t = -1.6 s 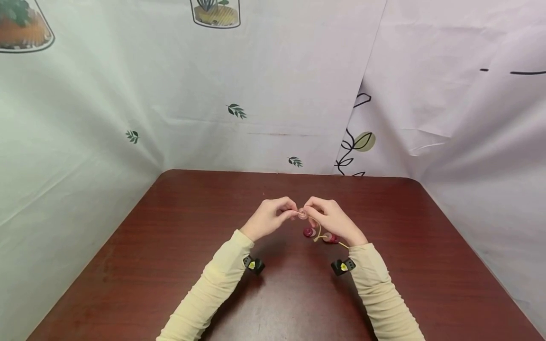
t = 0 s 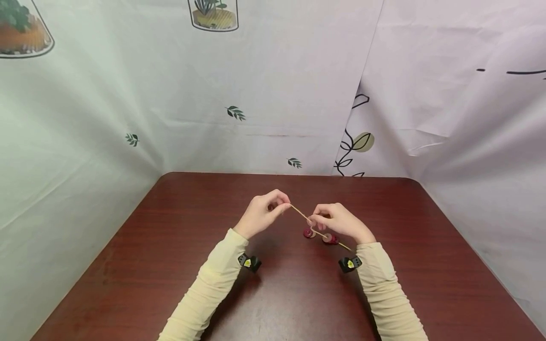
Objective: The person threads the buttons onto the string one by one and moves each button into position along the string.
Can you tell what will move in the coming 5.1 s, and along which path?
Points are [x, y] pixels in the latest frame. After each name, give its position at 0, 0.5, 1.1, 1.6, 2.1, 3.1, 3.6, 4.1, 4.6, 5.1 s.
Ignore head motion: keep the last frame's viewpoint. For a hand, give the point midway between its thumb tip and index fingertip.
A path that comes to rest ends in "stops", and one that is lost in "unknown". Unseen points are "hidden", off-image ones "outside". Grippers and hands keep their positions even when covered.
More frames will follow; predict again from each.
yellow string: [312, 228] [309, 223] [310, 222] [313, 225] [315, 226] [304, 234] [307, 237] [315, 235] [320, 234] [322, 234]
pale pink button: [311, 222] [313, 226] [318, 229] [323, 234] [326, 237] stops
left hand: [286, 207] [283, 204] [283, 204] [284, 204] [284, 204] [289, 211] [291, 213] [294, 216] [302, 225] [309, 245]
right hand: [310, 224] [312, 229] [318, 232] [325, 235] [329, 237] [293, 208] [291, 215] [296, 219] [301, 219] [304, 219]

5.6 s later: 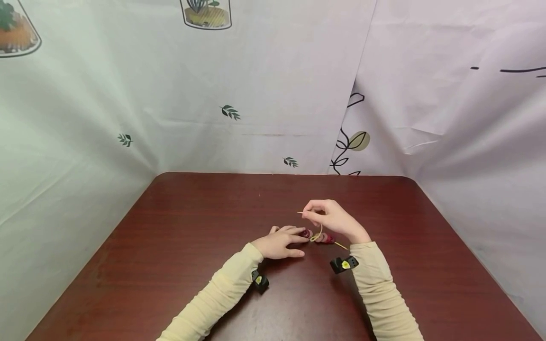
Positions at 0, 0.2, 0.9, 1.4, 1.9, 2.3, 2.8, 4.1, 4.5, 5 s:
dark red button: [305, 234] [303, 234] [295, 240] [294, 238] [292, 233] [294, 225] [296, 220] stops
left hand: [304, 251] [304, 251] [296, 247] [293, 246] [294, 238] [295, 230] [297, 224] stops

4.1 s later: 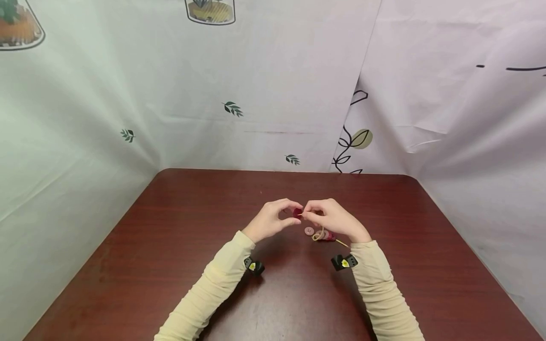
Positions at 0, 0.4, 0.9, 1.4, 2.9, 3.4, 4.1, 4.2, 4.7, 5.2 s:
yellow string: [321, 234] [320, 234] [319, 233] [317, 233] [317, 230] [317, 227] stops
dark red button: [298, 213] [297, 212] [298, 214] [299, 213] [301, 208] [302, 206] [306, 208] [307, 208] [310, 214] [312, 220]
left hand: [299, 218] [298, 217] [299, 219] [299, 217] [296, 213] [294, 211] [284, 204] stops
right hand: [301, 220] [300, 221] [298, 222] [300, 221] [300, 213] [302, 211] [307, 212] [307, 212] [311, 216] [314, 223]

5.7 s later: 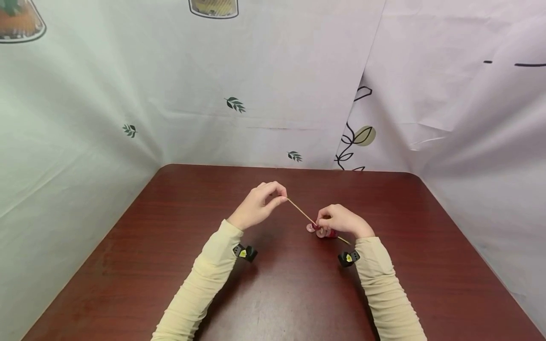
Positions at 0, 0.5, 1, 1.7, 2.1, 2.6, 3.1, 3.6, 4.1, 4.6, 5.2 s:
yellow string: [311, 222] [310, 222] [309, 223] [308, 221] [312, 222] [315, 221] [318, 223] [321, 223] [322, 225] stops
pale pink button: [311, 227] [311, 227] [311, 227] [311, 227] [311, 227] [311, 227] [311, 227] [311, 227] [311, 230] [307, 231] [297, 220]
left hand: [282, 201] [281, 200] [281, 202] [281, 202] [284, 204] [289, 209] [294, 221] [308, 228] [310, 234] [304, 235] [294, 225]
right hand: [318, 227] [319, 233] [321, 235] [300, 207] [292, 206] [297, 208] [303, 208] [306, 208] [306, 212] stops

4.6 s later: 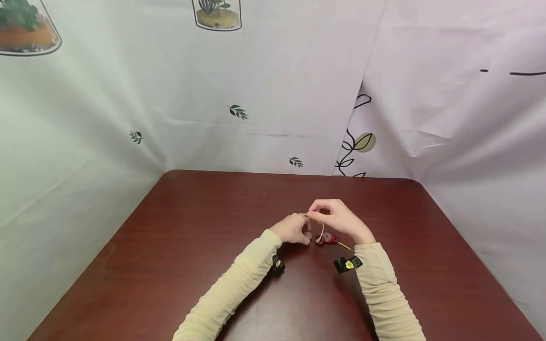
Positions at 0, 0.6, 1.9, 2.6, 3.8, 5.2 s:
pale pink button: [307, 235] [297, 224] [297, 213] [300, 216] [304, 211] [311, 219]
left hand: [305, 239] [295, 229] [295, 216] [299, 218] [298, 214] [279, 214]

